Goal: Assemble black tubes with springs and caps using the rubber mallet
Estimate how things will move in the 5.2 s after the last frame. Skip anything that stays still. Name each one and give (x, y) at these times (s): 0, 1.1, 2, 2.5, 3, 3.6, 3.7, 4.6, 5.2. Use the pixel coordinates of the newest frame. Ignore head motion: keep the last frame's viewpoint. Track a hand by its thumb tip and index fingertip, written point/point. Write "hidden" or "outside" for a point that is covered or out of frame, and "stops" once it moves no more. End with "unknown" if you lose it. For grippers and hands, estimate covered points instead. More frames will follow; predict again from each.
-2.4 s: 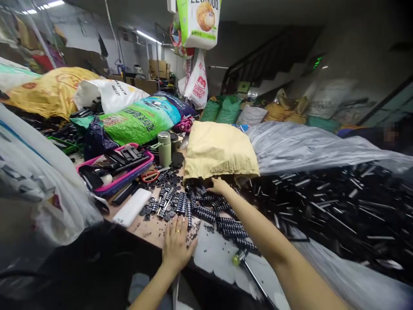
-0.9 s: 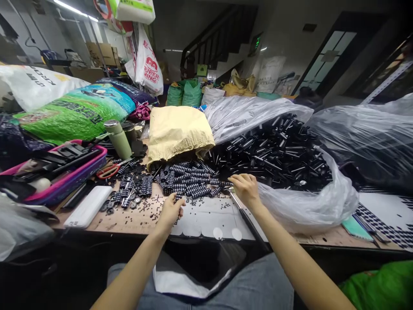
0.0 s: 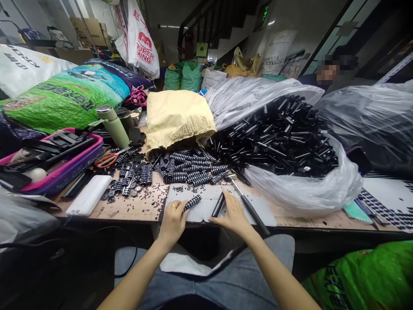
rubber mallet with green and black head: (248, 205) (248, 205) (247, 203) (254, 213) (231, 214) (247, 211) (245, 215) (249, 218) (249, 218)
black plastic tube: (218, 205) (205, 207) (205, 203) (205, 203) (197, 205) hidden hidden hidden hidden
black studded roller piece: (192, 203) (199, 211) hidden hidden hidden hidden hidden hidden hidden
left hand: (186, 209)/(189, 200) (204, 189)/(208, 193) (198, 208)/(207, 201) (197, 208)/(206, 201) (220, 225)/(212, 200) (195, 186)/(199, 186) (193, 183)/(198, 184) (209, 201)/(203, 200) (205, 200)/(202, 202)
right hand: (212, 218)/(223, 190) (197, 229)/(207, 187) (246, 199)/(250, 200) (254, 217)/(254, 223) (229, 225)/(226, 222) (247, 208)/(250, 210) (243, 194)/(243, 190) (225, 189)/(221, 187) (208, 220)/(206, 186)

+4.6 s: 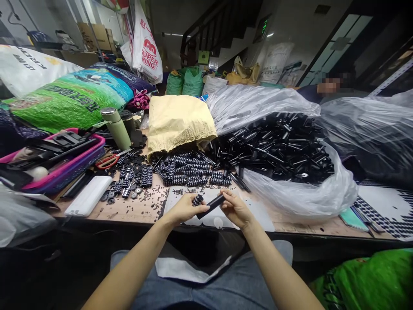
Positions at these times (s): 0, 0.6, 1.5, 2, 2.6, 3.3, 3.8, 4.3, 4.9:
rubber mallet with green and black head: (250, 222) (250, 222) (250, 222) (250, 222) (250, 222) (250, 222) (250, 222) (245, 214) (208, 222)
black plastic tube: (211, 206) (204, 208) hidden hidden (205, 211) (202, 212) (204, 210) (206, 205) hidden
black studded roller piece: (197, 201) (195, 204) (192, 204) (190, 199) (194, 202) (197, 213) hidden hidden hidden
left hand: (209, 204)/(203, 204) (205, 204)/(201, 206) (193, 208)/(192, 204) (193, 202)/(193, 202) (202, 197)/(202, 199) (202, 190)/(204, 198) (206, 200)/(209, 197) (200, 208)/(208, 202) (214, 221)/(215, 203)
right hand: (224, 192)/(220, 191) (208, 223)/(206, 189) unknown

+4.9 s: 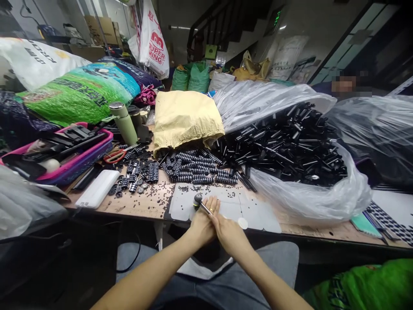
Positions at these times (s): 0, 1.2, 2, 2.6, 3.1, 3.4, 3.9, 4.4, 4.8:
rubber mallet with green and black head: (217, 220) (259, 217) (259, 217) (259, 217) (259, 217) (259, 217) (258, 213) (245, 218) (232, 217)
black plastic tube: hidden (211, 194) (215, 206) (215, 212) (209, 209) (209, 209) (212, 203) (207, 205) (203, 203)
black studded roller piece: hidden (202, 196) (192, 201) (199, 203) (204, 210) (204, 212) hidden hidden hidden
left hand: (220, 219)/(220, 202) (215, 188)/(209, 192) (198, 203)/(197, 198) (203, 185)/(207, 185) (210, 190)/(214, 194) (212, 194)/(216, 196) (207, 207)/(212, 200) (222, 219)/(216, 200) (215, 213)/(219, 203)
right hand: (214, 217)/(215, 225) (209, 213)/(215, 194) (210, 220)/(215, 193) (210, 232)/(217, 193) (205, 227)/(211, 189) (206, 224)/(212, 191) (253, 208)/(257, 210) (242, 220)/(240, 229) (230, 219)/(231, 229)

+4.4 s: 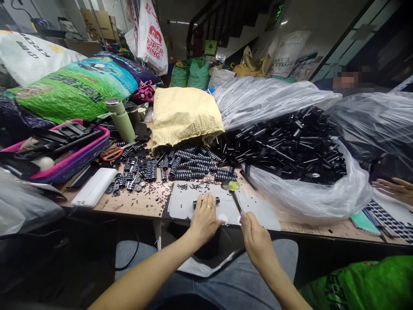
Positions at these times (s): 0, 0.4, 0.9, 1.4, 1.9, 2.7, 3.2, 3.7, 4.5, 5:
rubber mallet with green and black head: (244, 216) (230, 216) (249, 216) (255, 221) (255, 221) (255, 221) (255, 221) (255, 221) (241, 215) (232, 214)
black plastic tube: hidden hidden hidden hidden hidden (213, 199) (207, 208) (212, 203) (212, 206) (212, 208)
black studded roller piece: hidden hidden hidden hidden (193, 188) (201, 205) (201, 210) hidden hidden hidden
left hand: (220, 216)/(214, 197) (214, 210)/(218, 200) (204, 175)/(207, 176) (201, 188)/(202, 191) (191, 171)/(190, 167) (211, 190)/(212, 189) (207, 187)/(213, 192) (214, 206)/(213, 192) (216, 218)/(213, 198) (213, 210)/(215, 205)
right hand: (241, 217)/(239, 227) (229, 216)/(230, 226) (245, 206)/(248, 208) (207, 171)/(206, 170) (218, 174)/(217, 171) (214, 215)/(215, 180) (200, 230)/(211, 189) (206, 215)/(214, 191) (236, 212)/(235, 222) (230, 210)/(232, 217)

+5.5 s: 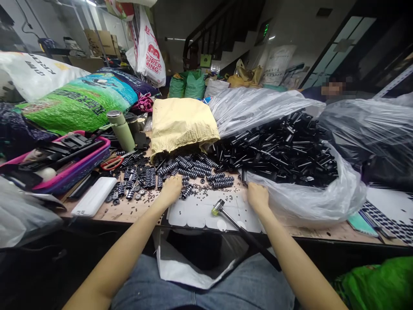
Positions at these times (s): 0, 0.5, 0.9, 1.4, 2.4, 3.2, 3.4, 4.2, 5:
rubber mallet with green and black head: (244, 232) (244, 232) (244, 232) (244, 232) (244, 232) (244, 232) (244, 232) (236, 223) (237, 215)
black plastic tube: (245, 177) (212, 201) (212, 220) (225, 216) (242, 216) (208, 219) (208, 207) (208, 209) hidden
black studded roller piece: hidden (203, 193) (198, 197) (197, 205) hidden (203, 222) hidden hidden hidden
left hand: (181, 186)/(181, 183) (219, 197)/(213, 197) (205, 197)/(206, 196) (194, 200)/(196, 195) (224, 218)/(226, 212) (209, 194)/(213, 205) (213, 205)/(212, 199) (215, 225)/(213, 206) (174, 179)/(177, 179)
right hand: (251, 186)/(247, 190) (208, 219)/(217, 189) (209, 242)/(212, 201) (223, 230)/(223, 200) (233, 228)/(250, 200) (206, 237)/(211, 199) (202, 230)/(210, 198) (240, 230)/(239, 239) (242, 207)/(245, 212)

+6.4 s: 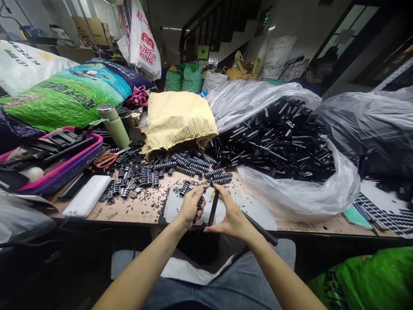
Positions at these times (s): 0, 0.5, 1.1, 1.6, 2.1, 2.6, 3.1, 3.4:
rubber mallet with green and black head: (247, 217) (247, 217) (247, 217) (240, 225) (211, 225) (239, 211) (243, 216) (243, 216)
black studded roller piece: hidden hidden hidden hidden hidden hidden (183, 175) (213, 194)
left hand: (203, 188)/(208, 186) (208, 192)/(211, 196) (207, 211)/(215, 201) (207, 213)/(212, 203) (217, 217)/(218, 201) (172, 164)/(174, 159) (188, 175)/(188, 169) (219, 198)/(220, 184)
right hand: (207, 229)/(216, 185) (202, 230)/(207, 191) (215, 215)/(219, 195) (242, 225)/(243, 235) (215, 224)/(218, 232) (239, 204)/(243, 206) (227, 167)/(225, 168) (235, 186)/(233, 187)

